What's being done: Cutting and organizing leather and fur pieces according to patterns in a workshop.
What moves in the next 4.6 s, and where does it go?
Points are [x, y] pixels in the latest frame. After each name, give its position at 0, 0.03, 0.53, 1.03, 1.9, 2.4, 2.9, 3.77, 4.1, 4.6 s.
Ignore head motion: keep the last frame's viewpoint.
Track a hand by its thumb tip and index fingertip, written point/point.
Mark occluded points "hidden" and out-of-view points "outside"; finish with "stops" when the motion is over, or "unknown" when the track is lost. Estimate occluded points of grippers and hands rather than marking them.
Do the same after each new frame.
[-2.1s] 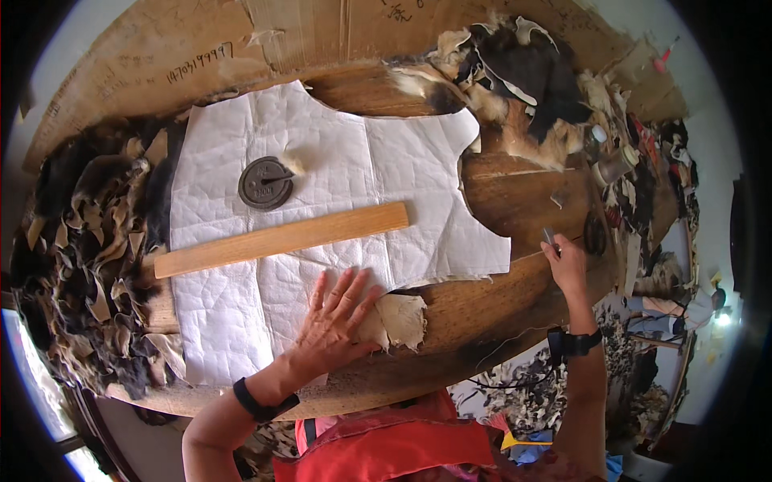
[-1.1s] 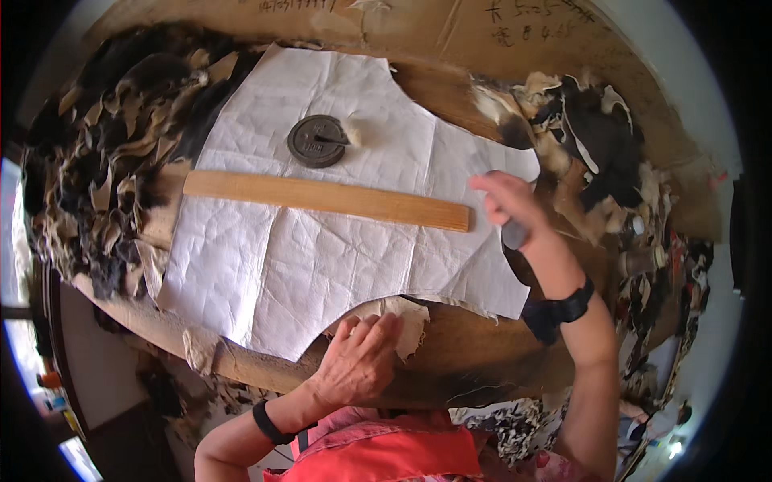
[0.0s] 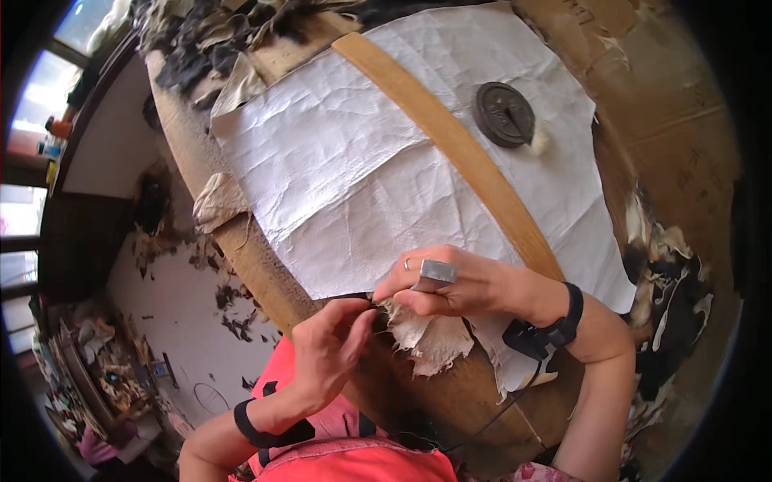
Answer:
metal leather knife with flared blade: [433, 276] [428, 274] [380, 276] [360, 275] [456, 297] [468, 294] [480, 318] [445, 297] [436, 281] [541, 218]
short dark fur offcut with pale backing: [428, 337] [428, 336] [429, 337] [432, 338] [435, 343] [416, 328] [411, 323] [410, 328] [408, 341] [304, 184]
left hand: [379, 322]/[374, 312] [374, 313]/[367, 305] [384, 315]/[385, 314] [384, 320]/[376, 317] [410, 351]/[420, 343] [437, 373]/[450, 351] [444, 350]/[452, 333] [394, 347]/[404, 335] [397, 374]/[409, 363] [287, 209]/[245, 154]
right hand: [403, 297]/[388, 291] [400, 298]/[383, 292] [375, 298]/[370, 293] [360, 297]/[360, 286] [431, 309]/[419, 299] [437, 309]/[420, 296] [447, 315]/[428, 301] [442, 315]/[438, 308] [435, 309]/[448, 300] [529, 219]/[538, 215]

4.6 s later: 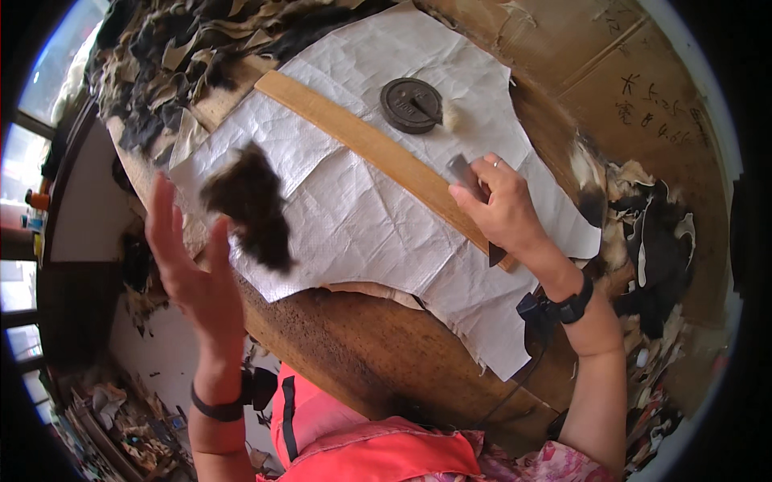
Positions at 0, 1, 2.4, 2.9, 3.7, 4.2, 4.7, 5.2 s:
metal leather knife with flared blade: [470, 188] [494, 220] [481, 207] [465, 221] [365, 267] [376, 268] [423, 243] [422, 288]
long wooden ruler: [388, 158] [388, 158] [362, 139] [358, 139] [254, 214] [261, 204] [327, 134] [312, 113]
white vest-shaped paper pattern: [380, 178] [380, 178] [380, 178] [380, 178] [380, 178] [377, 174] [405, 170] [443, 157]
short dark fur offcut with pale backing: [250, 207] [265, 215] [287, 255] [317, 320] [327, 378] [420, 100] stops
left hand: [231, 228]/[191, 190] [374, 302]/[400, 291] [264, 236]/[265, 231] [277, 323]/[277, 314] [301, 384]/[308, 366] [202, 199]/[205, 181] [227, 198]/[228, 130] [298, 162]/[306, 118]
right hand: [457, 192]/[467, 185] [411, 298]/[418, 303] [459, 220]/[474, 189] [441, 228]/[462, 193] [347, 284]/[359, 243] [358, 282]/[365, 239] [400, 250]/[422, 211] [394, 292]/[425, 240]

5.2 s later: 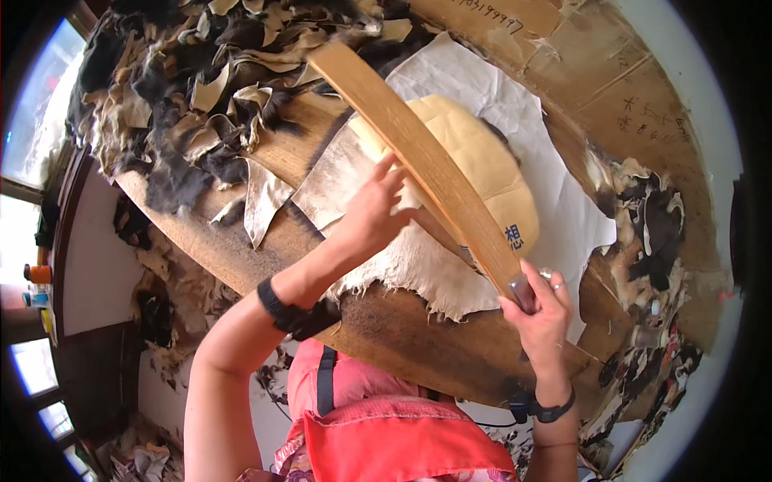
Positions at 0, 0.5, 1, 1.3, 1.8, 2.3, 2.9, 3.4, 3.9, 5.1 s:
metal leather knife with flared blade: [523, 294] [492, 309] [489, 313] [512, 299] [382, 228] [376, 220] [312, 185] [402, 233] [374, 235] [475, 288]
long wooden ruler: [432, 169] [387, 224] [388, 245] [395, 257] stops
long ragged fur strip with pale backing: [386, 280] [355, 274] [356, 272] [354, 277] [358, 281] [358, 277] [331, 272] [359, 275] [358, 272] [329, 302]
left hand: [402, 208]/[405, 166] [329, 253]/[330, 237] [331, 251]/[331, 233] [326, 251]/[324, 240] [336, 280]/[338, 262] [344, 258]/[349, 246] [305, 241]/[308, 240] [338, 265]/[337, 264] [356, 266]/[351, 266] [261, 346]/[252, 349]
right hand: [507, 302]/[528, 261] [482, 315]/[493, 277] [477, 325]/[483, 289] [498, 310]/[501, 293] [361, 242]/[348, 235] [347, 232]/[341, 223] [299, 204]/[300, 201] [374, 256]/[365, 253] [361, 250]/[356, 243] [459, 307]/[451, 307]

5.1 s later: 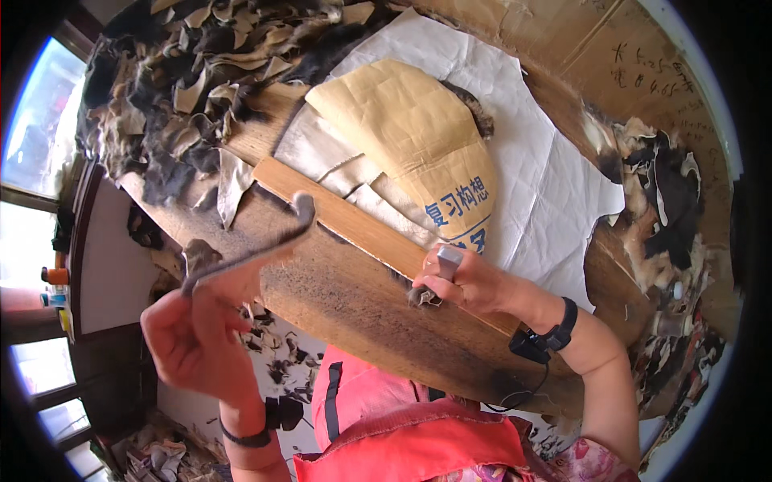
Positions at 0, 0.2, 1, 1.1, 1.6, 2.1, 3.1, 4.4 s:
metal leather knife with flared blade: [448, 263] [459, 265] [450, 271] [441, 284] [526, 320] [597, 354] hidden [581, 336]
long wooden ruler: [378, 240] [378, 240] [363, 231] [361, 229] [452, 217] [610, 281] [614, 304] [614, 304]
long ragged fur strip with pale backing: [247, 263] [294, 215] [312, 220] [328, 216] [345, 245] [439, 279] [482, 320] [496, 337]
black-handled scissors: hidden hidden hidden hidden hidden hidden [641, 356] [621, 353]
left hand: [187, 301]/[179, 303] [301, 283]/[288, 282] [285, 231]/[274, 203] [284, 246]/[283, 230] [298, 283]/[303, 262] [429, 276]/[436, 264] [453, 308]/[456, 295] [445, 355]/[473, 342]
right hand: [428, 284]/[423, 286] [436, 287]/[425, 290] [441, 290]/[456, 271] [437, 296]/[453, 277] [516, 326]/[535, 302] [587, 354]/[603, 346] [571, 312]/[581, 299] [616, 367]/[623, 363]

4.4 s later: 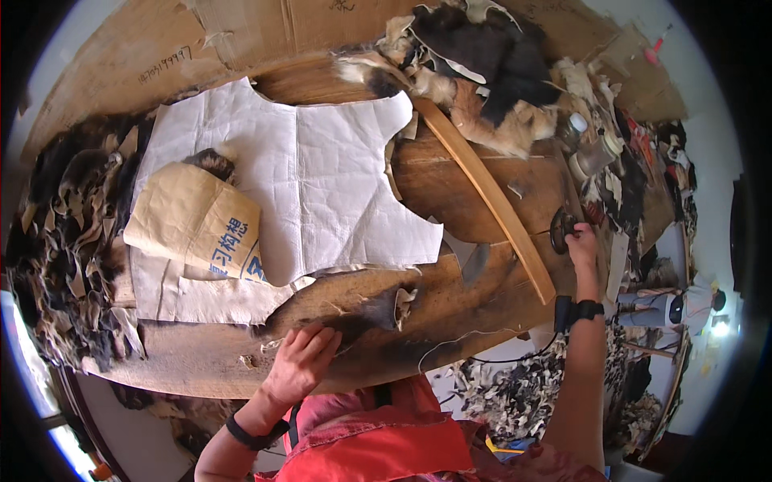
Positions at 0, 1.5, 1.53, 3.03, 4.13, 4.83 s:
long ragged fur strip with pale backing: [359, 319] [357, 331] [355, 329] [332, 348] [366, 357] [343, 335]
black-handled scissors: [563, 224] [574, 257] [566, 270] [395, 389] [447, 409] [381, 392]
left hand: [325, 361]/[337, 337] [323, 372]/[336, 346] [325, 369]/[336, 342] [301, 383]/[309, 364] [358, 416]/[368, 401] [313, 332]/[318, 329]
right hand: [572, 237]/[577, 229] [566, 256]/[568, 261] [564, 263]/[564, 269] [390, 404]/[398, 412] [428, 421]/[431, 423] [375, 411]/[383, 405]

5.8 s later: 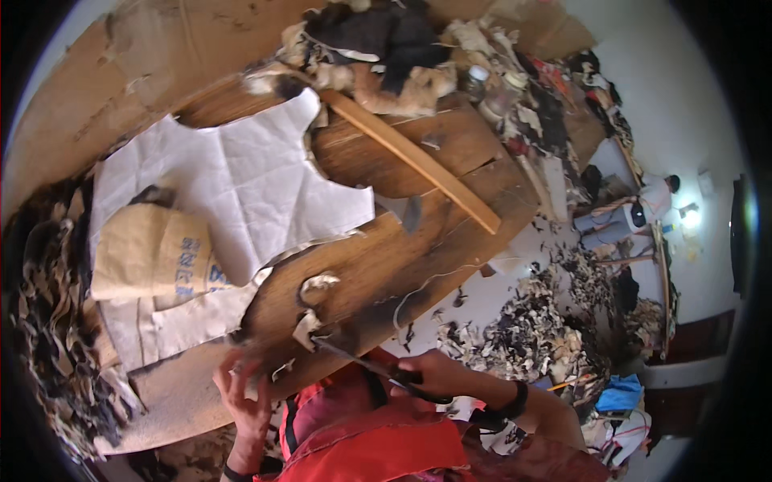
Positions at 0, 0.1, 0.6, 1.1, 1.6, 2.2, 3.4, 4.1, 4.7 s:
metal leather knife with flared blade: [402, 210] [402, 210] [402, 210] [402, 210] [413, 223] [409, 147] [297, 204] [301, 239] [299, 227]
long wooden ruler: [415, 158] [415, 158] [415, 158] [415, 158] [415, 158] [366, 124] [322, 135] stops
white vest-shaped paper pattern: [223, 199] [223, 199] [223, 199] [223, 199] [209, 204] [205, 199] [169, 198] stops
black-handled scissors: [376, 368] [452, 316] [486, 168] [486, 165] stops
left hand: [275, 379]/[266, 358] [299, 367]/[275, 335] [398, 342]/[397, 308] [306, 357]/[304, 342] [274, 274]/[273, 251] [237, 229]/[235, 206] [332, 228]/[330, 196] [319, 235]/[315, 229] [318, 232]/[314, 224]
right hand: [394, 383]/[404, 375] [444, 320]/[452, 313] [489, 172]/[495, 170] [464, 150]/[456, 152] [388, 205]/[395, 195] [405, 165]/[410, 143] [308, 224]/[304, 200] [350, 254]/[339, 242] [345, 246]/[339, 238]

